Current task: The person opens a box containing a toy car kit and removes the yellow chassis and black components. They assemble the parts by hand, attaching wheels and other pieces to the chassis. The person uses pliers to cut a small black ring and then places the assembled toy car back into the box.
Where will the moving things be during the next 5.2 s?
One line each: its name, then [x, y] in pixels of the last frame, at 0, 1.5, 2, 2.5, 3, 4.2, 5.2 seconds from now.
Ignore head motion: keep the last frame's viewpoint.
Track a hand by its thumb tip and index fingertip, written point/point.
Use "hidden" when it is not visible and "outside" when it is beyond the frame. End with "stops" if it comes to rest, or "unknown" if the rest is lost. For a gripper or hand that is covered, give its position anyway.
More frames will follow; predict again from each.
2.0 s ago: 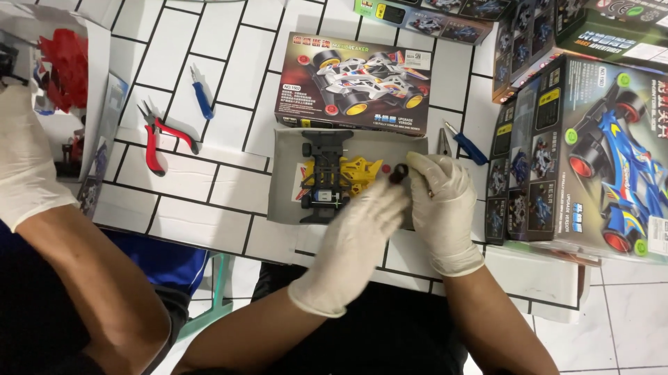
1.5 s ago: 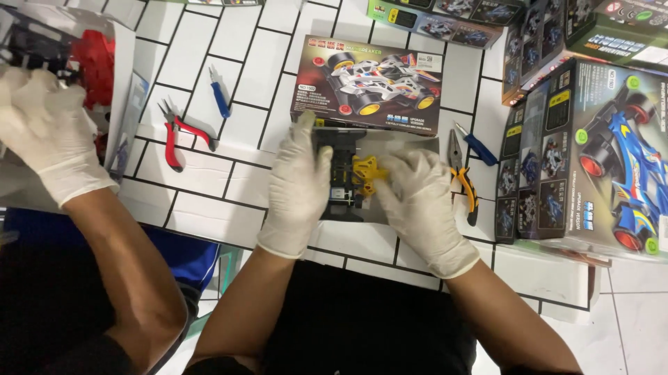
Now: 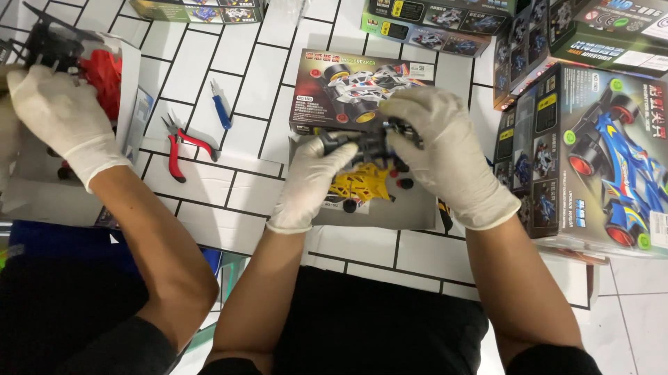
black toy car chassis: [363, 146] [343, 163] stops
small black wheel with rubber tire: hidden hidden [376, 200] [389, 254] hidden [385, 183] [391, 189]
left hand: [358, 150]/[357, 143] [328, 154]/[296, 120] [383, 204]/[392, 183] [401, 267]/[402, 243] [329, 204]/[323, 184] [399, 189]/[400, 165] [394, 185]/[408, 174]
right hand: [389, 139]/[380, 116] [394, 168]/[387, 170] [387, 217]/[375, 204] [402, 254]/[375, 248] [459, 238]/[441, 240] [381, 192]/[387, 168] [396, 187]/[397, 184]

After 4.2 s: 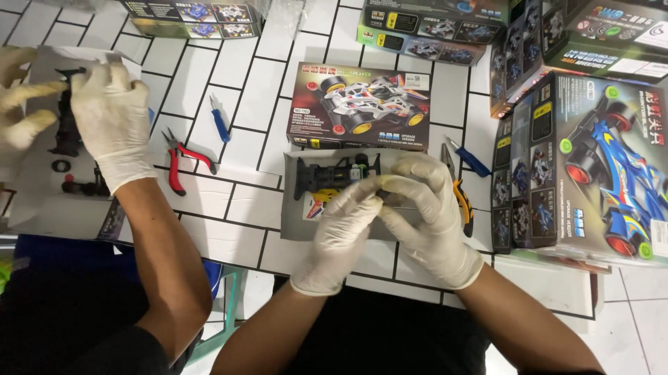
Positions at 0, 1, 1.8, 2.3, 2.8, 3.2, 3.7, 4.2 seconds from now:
small black wheel with rubber tire: [381, 195] [387, 202] [388, 198] [382, 194] [383, 198] [377, 180] [385, 213] [407, 216]
left hand: [395, 200]/[396, 177] [390, 197]/[404, 185] [380, 205]/[397, 181] [375, 198]/[397, 182] [378, 205]/[397, 209] [389, 179]/[396, 182] [392, 226]/[391, 201] [311, 181]/[310, 181]
right hand: [376, 204]/[381, 180] [391, 199]/[393, 196] [399, 199]/[398, 195] [385, 199]/[392, 191] [393, 195]/[396, 197] [388, 200]/[386, 167] [405, 200]/[390, 177] [404, 175]/[411, 171]

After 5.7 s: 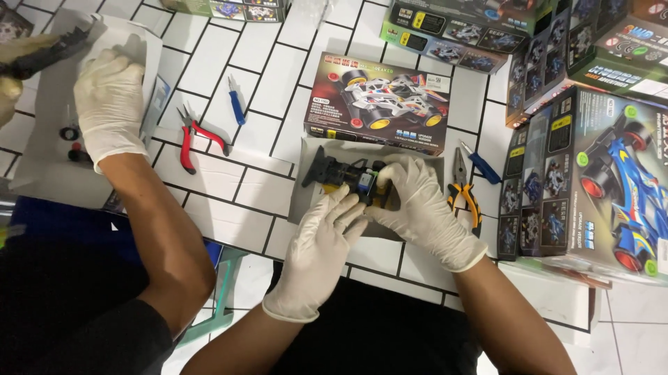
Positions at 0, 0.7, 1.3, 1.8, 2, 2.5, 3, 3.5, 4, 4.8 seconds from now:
black toy car chassis: [344, 175] [369, 153] [385, 168] [388, 168] [389, 170] [387, 169] [347, 159] [384, 189] [386, 195] [377, 193]
left hand: [320, 203]/[348, 186] [368, 164]/[371, 141] [378, 180]/[383, 157] [382, 176]/[390, 157] [383, 175]/[391, 156] [385, 170]/[393, 155] [337, 163]/[341, 141] [384, 191]/[381, 163] [386, 182]/[387, 163] [377, 173]/[379, 165]
right hand: [372, 212]/[385, 188] [380, 212]/[404, 176] [386, 174]/[385, 160] [390, 169]/[390, 156] [389, 170]/[391, 157] [391, 170]/[393, 154] [390, 180]/[389, 165] [394, 171]/[395, 158] [396, 172]/[394, 157] [386, 168]/[389, 155]

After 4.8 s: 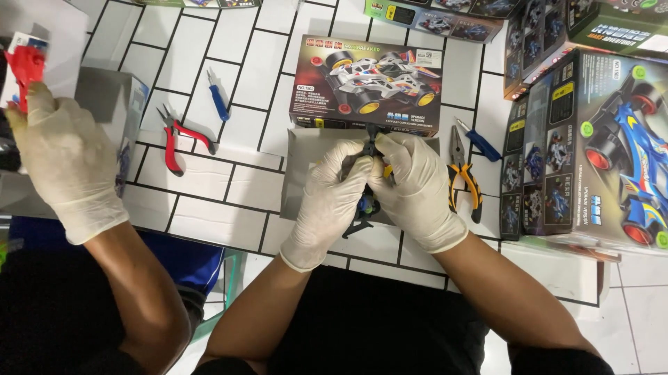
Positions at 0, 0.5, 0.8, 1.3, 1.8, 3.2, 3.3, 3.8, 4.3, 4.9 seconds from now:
left hand: [367, 159]/[370, 151] [369, 160]/[373, 150] [369, 160]/[373, 147] [372, 157]/[377, 138] [366, 147]/[369, 135] [372, 149]/[373, 156] [372, 148]/[373, 155] [373, 148]/[373, 157] [370, 138]/[375, 145] [372, 159]/[371, 149]

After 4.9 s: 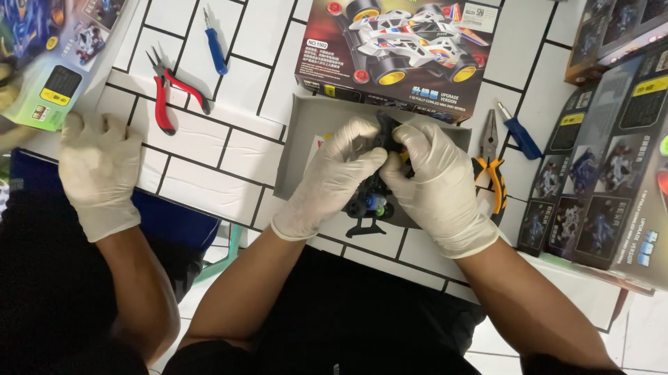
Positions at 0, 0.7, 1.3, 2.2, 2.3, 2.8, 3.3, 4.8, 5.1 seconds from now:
black toy car chassis: [374, 175] [378, 180] [376, 186] [377, 180] [388, 172] [353, 153] [349, 156] [346, 155] [365, 165]
thin black plastic strip: hidden hidden hidden [430, 141] [416, 140] [420, 131] [409, 141] [395, 131] [395, 131]
left hand: [383, 147]/[383, 135] [386, 141]/[389, 129] [391, 152]/[385, 140] [380, 143]/[374, 145] [390, 140]/[383, 142] [339, 117]/[355, 112] [330, 120]/[353, 115] [366, 112]/[365, 97] [382, 123]/[384, 109]
right hand: [398, 152]/[397, 135] [399, 153]/[400, 135] [396, 154]/[394, 142] [447, 131]/[430, 132] [434, 132]/[420, 130] [432, 115]/[434, 108] [415, 124]/[423, 118] [420, 137]/[404, 126] [383, 150]/[391, 141]

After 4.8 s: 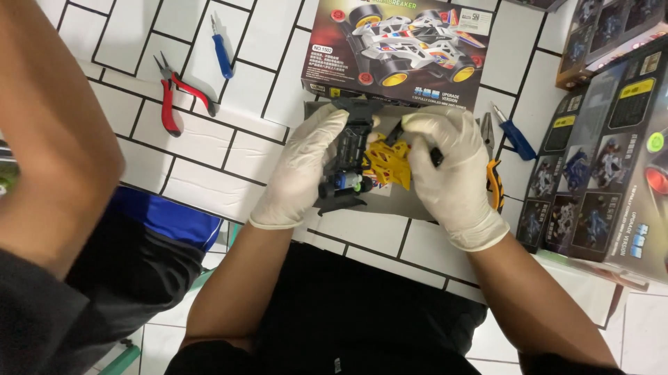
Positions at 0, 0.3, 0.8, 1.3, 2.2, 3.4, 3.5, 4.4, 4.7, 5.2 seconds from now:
black toy car chassis: [350, 154] [369, 163] [376, 168] [363, 156] [366, 151] [344, 145] [341, 139] [372, 108] [378, 114] [379, 123]
left hand: [369, 112]/[368, 99] [385, 123]/[387, 110] [396, 124]/[402, 114] [363, 97]/[367, 92] [374, 94]/[373, 99] [332, 97]/[344, 98] [324, 89]/[334, 90] [346, 110]/[372, 93] [351, 125]/[363, 142] [383, 130]/[366, 154]
right hand: [420, 137]/[405, 127] [386, 149]/[394, 140] [389, 148]/[394, 148] [404, 144]/[407, 146] [393, 142]/[393, 126] [407, 140]/[409, 140] [396, 147]/[399, 143] [375, 166]/[378, 150] [380, 172]/[386, 150] [379, 183]/[377, 159]

